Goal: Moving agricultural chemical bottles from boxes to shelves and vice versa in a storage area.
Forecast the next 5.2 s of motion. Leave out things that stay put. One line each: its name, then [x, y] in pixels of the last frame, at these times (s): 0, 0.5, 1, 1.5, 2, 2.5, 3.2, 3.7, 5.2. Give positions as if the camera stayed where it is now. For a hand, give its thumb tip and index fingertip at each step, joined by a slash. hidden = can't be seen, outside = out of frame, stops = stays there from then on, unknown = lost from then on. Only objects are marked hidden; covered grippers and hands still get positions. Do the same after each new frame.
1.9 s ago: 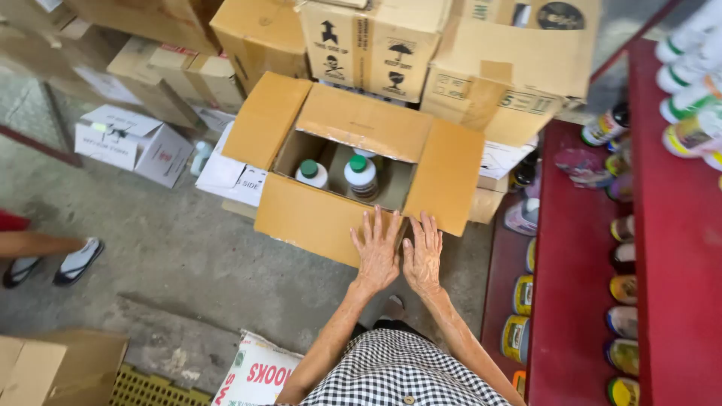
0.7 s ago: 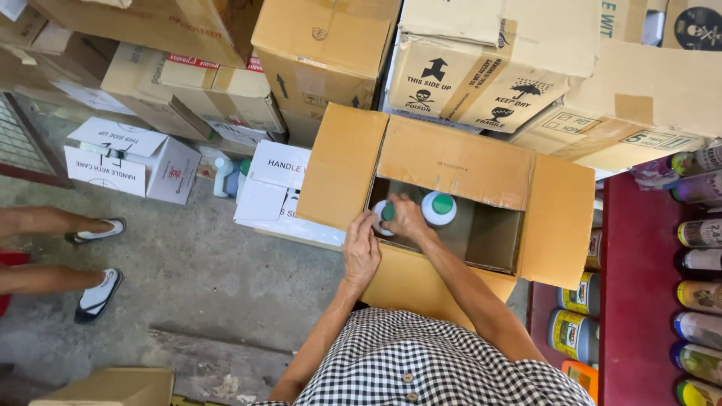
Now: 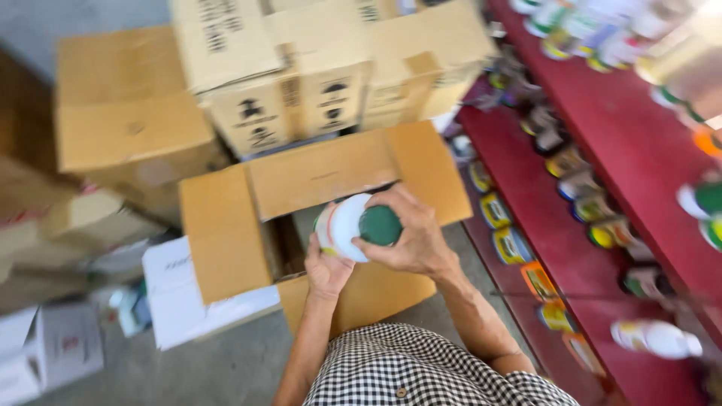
white bottle with dark green cap and yellow label: [352, 228] [505, 264] [596, 298] [667, 283] outside outside outside outside outside
left hand: [311, 232]/[332, 207] [471, 249]/[495, 244] [581, 279]/[604, 290] [650, 256]/[653, 270] [717, 224]/[714, 214] outside outside [653, 269]/[682, 248] [354, 228]/[335, 212]
right hand: [357, 240]/[370, 207] [544, 305]/[598, 250] [608, 327]/[680, 314] [691, 290]/outside outside outside outside [655, 266]/[696, 263] [381, 239]/[385, 214]

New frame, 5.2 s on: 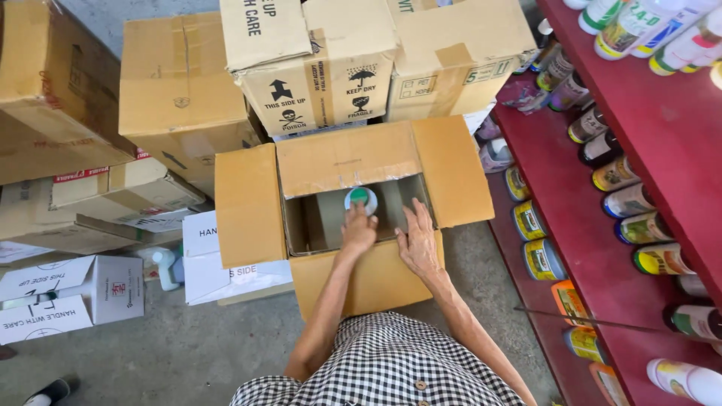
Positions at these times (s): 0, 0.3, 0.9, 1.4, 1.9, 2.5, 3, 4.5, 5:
white Lambda bottle with bright green cap: [360, 202] [360, 202] [352, 201] [345, 198] [352, 181] [458, 215] [572, 293] outside outside
brown cardboard box with open flaps: [355, 212] [354, 203] [349, 192] [343, 196] [547, 151] stops
left hand: [375, 217]/[358, 200] [322, 185]/[331, 187] [316, 159]/[328, 167] [316, 177]/[325, 183] [322, 173]/[354, 175] [420, 201]/[447, 204] [526, 256]/[557, 273] outside outside
right hand: [399, 230]/[406, 206] [390, 223]/[394, 202] [350, 216]/[356, 185] [346, 206]/[353, 185] [347, 184]/[361, 154] [460, 207]/[497, 185] [543, 313]/[634, 305] [708, 362]/outside outside

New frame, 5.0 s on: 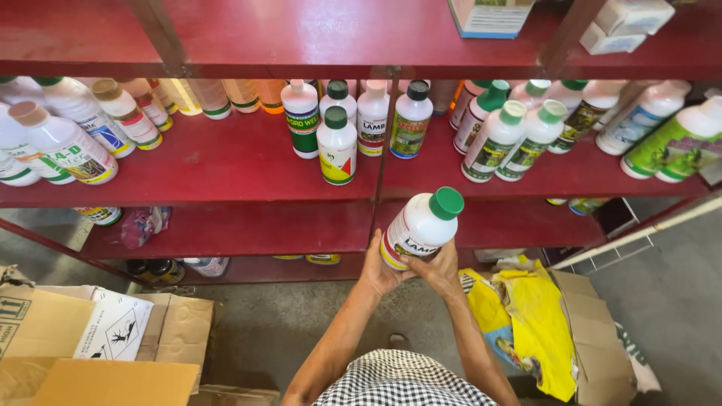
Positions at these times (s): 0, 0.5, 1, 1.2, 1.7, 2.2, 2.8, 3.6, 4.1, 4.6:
white bottle with dark green cap and yellow label: [336, 148] [336, 148] [336, 148] [336, 148] [336, 148] [336, 148] [338, 152] [351, 155] stops
white Lambda bottle with bright green cap: [419, 230] [412, 170] [403, 162] [393, 153] [384, 152] [379, 154] [380, 149] [387, 150] stops
left hand: [376, 229]/[411, 232] [409, 214]/[385, 191] [414, 213]/[385, 190] [413, 208]/[387, 186] [407, 206]/[381, 184] [396, 212]/[382, 185] [347, 185]/[321, 174] [347, 205]/[335, 184] [351, 261]/[338, 252] [344, 227]/[328, 213]
right hand: [402, 258]/[426, 219] [400, 193]/[426, 163] [394, 184]/[414, 153] [385, 178]/[403, 145] [389, 178]/[398, 159] [383, 180]/[396, 161] [388, 187]/[396, 165] [393, 209]/[403, 183] [359, 268]/[364, 243] [364, 234]/[371, 209]

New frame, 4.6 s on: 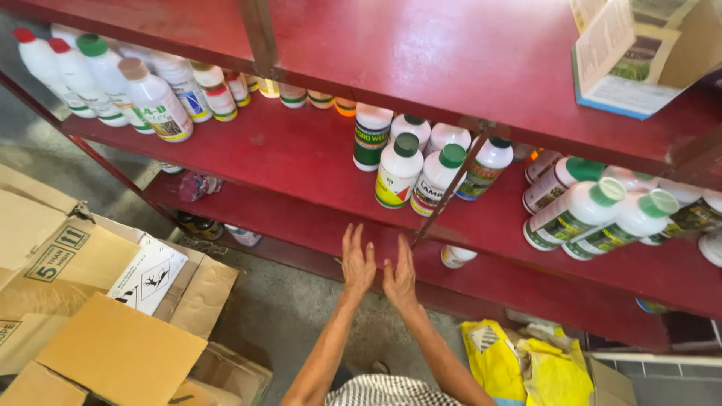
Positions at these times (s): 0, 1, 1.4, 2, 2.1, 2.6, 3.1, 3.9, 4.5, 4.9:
left hand: [370, 243]/[358, 224] [391, 197]/[380, 159] [390, 194]/[373, 168] [385, 196]/[372, 163] [379, 196]/[372, 164] [356, 236]/[355, 222] [354, 294]/[334, 275] outside outside outside
right hand: [388, 258]/[403, 235] [386, 211]/[410, 186] [391, 211]/[414, 180] [382, 211]/[408, 185] [382, 212]/[405, 188] [365, 251]/[382, 221] [355, 303]/[361, 274] outside outside outside

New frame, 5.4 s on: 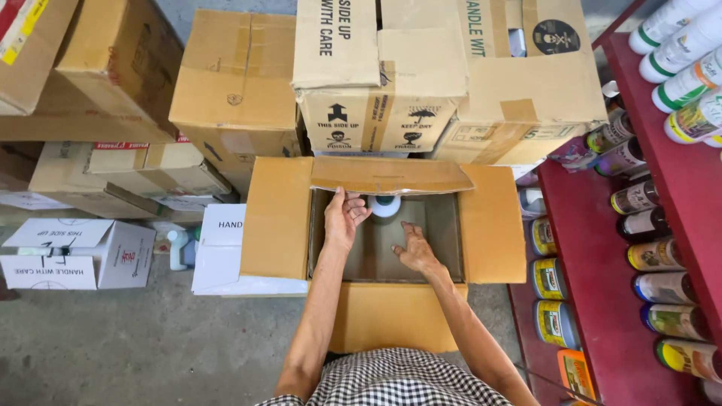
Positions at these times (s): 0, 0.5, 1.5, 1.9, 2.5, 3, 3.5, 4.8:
white bottle with dark cap and green picture label: [385, 206] [405, 226] [480, 296] outside outside outside outside outside
brown cardboard box with open flaps: [384, 237] [386, 240] [572, 206] stops
left hand: [338, 189]/[354, 196] [347, 195]/[359, 203] [457, 260]/[487, 270] [582, 380]/[601, 397] outside outside outside outside
right hand: [394, 247]/[404, 221] [371, 205]/[383, 191] [504, 336]/[553, 326] outside outside outside outside outside

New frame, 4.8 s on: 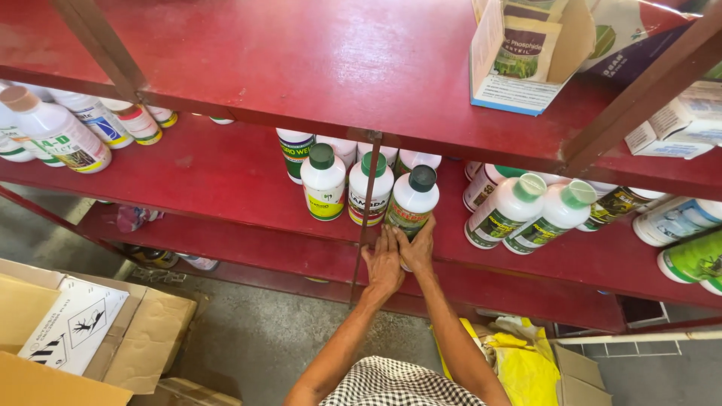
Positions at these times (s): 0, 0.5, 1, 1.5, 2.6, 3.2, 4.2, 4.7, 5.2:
white bottle with dark cap and green picture label: [412, 203] [413, 195] [420, 217] [420, 217] hidden hidden hidden hidden hidden
brown cardboard box with open flaps: [32, 383] [32, 383] [32, 383] [32, 383] [32, 383] outside outside outside outside
left hand: [397, 262]/[387, 226] [401, 256]/[388, 221] [379, 290]/[375, 265] [321, 342]/[305, 325] outside outside outside outside outside
right hand: [396, 228]/[428, 206] [396, 221]/[429, 200] [401, 272]/[414, 252] [324, 354]/[324, 327] outside outside outside outside outside

